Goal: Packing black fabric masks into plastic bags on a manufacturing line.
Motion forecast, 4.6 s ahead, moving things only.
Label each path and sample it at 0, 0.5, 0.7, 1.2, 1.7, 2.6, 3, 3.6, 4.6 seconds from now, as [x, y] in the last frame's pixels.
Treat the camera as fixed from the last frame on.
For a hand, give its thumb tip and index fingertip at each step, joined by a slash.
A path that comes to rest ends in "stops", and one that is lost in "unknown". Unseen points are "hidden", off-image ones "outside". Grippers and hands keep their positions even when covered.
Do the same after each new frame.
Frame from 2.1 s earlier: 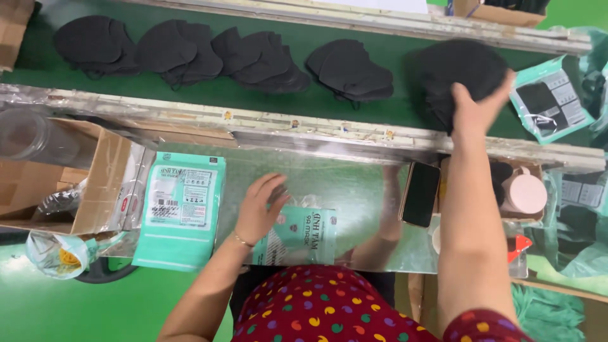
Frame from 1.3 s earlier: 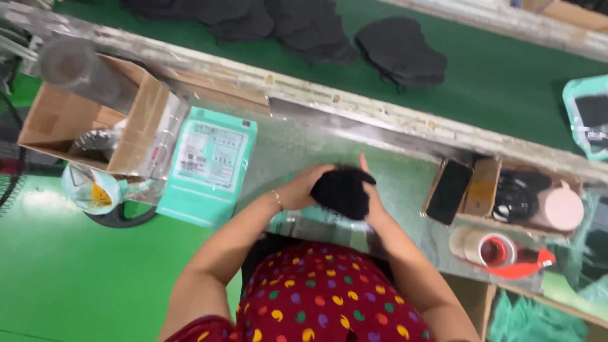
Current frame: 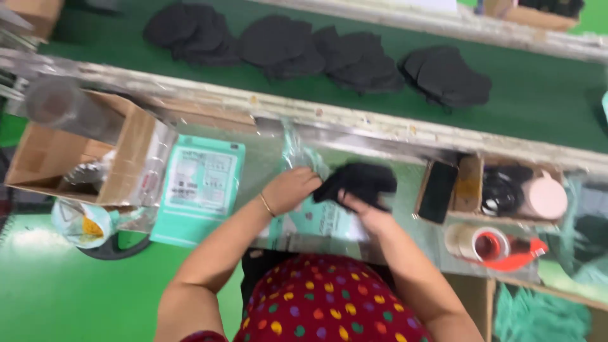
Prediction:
stack of black masks: [359, 185] [344, 182] [308, 206] [311, 221] [431, 131] [533, 121] stops
stack of black masks: [447, 76] [447, 76] [447, 76] [447, 76] [447, 76] [329, 188] [319, 196] [337, 186] [343, 186]
teal plastic mask bag: [302, 157] [303, 192] [297, 206] [316, 217] [438, 122] [533, 119] stops
teal plastic mask bag: [199, 190] [199, 190] [199, 190] [199, 190] [199, 190] [199, 190] [199, 190] [194, 193] [278, 179]
left hand: [304, 191]/[315, 184] [308, 167]/[304, 164] [317, 182]/[317, 184] [325, 192]/[322, 188] [310, 170]/[308, 152] [327, 191]/[338, 171] [316, 215]/[315, 170] [215, 158]/[209, 151] [305, 202]/[317, 195]
right hand: [342, 194]/[342, 182] [343, 191]/[338, 181] [325, 216]/[320, 207] [330, 198]/[330, 187] [450, 159]/[445, 155] [357, 187]/[353, 163] [325, 212]/[344, 173] [343, 200]/[346, 188] [330, 196]/[330, 185]

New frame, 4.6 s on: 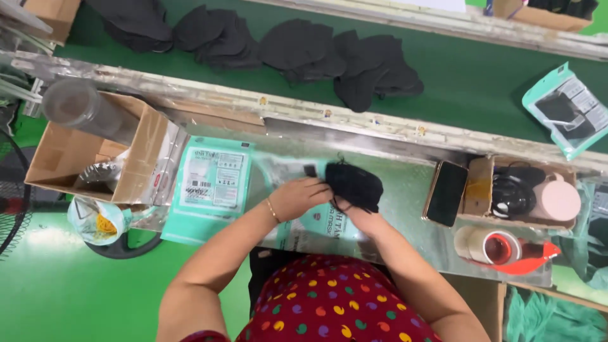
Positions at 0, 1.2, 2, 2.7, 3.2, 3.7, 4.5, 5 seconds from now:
stack of black masks: [353, 185] [331, 208] [564, 86] stops
stack of black masks: [377, 68] [377, 68] [377, 68] [501, 64] [344, 174] [387, 170] [338, 197] [346, 181]
teal plastic mask bag: [290, 176] [335, 209] [574, 80] stops
left hand: [315, 201]/[327, 194] [334, 188]/[330, 184] [297, 186]/[298, 175] [324, 186]/[326, 169] [332, 192]/[340, 159] [322, 188]/[333, 164] [317, 202]/[321, 171] [226, 147]/[219, 144]
right hand: [340, 196]/[340, 184] [347, 197]/[349, 194] [491, 70]/[520, 54] [492, 95]/[557, 69] [368, 224]/[417, 167] [394, 181]/[408, 162] [329, 214]/[343, 173] [341, 200]/[339, 186]

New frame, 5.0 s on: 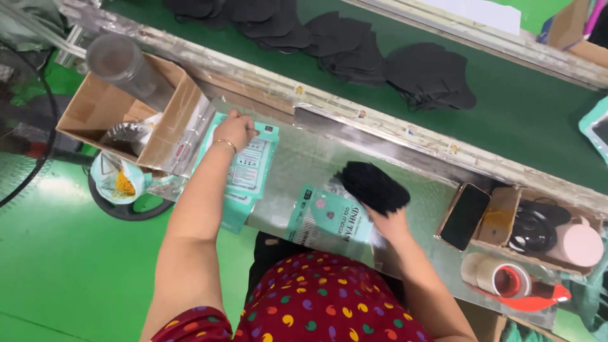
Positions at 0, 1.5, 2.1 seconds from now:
stack of black masks: [374, 187] [331, 209] [348, 209]
teal plastic mask bag: [241, 158] [332, 203] [364, 211]
left hand: [255, 131]/[249, 127] [358, 178]/[354, 176] [366, 188]/[363, 184]
right hand: [363, 204]/[363, 189] [343, 211]/[340, 203] [368, 195]/[370, 195]

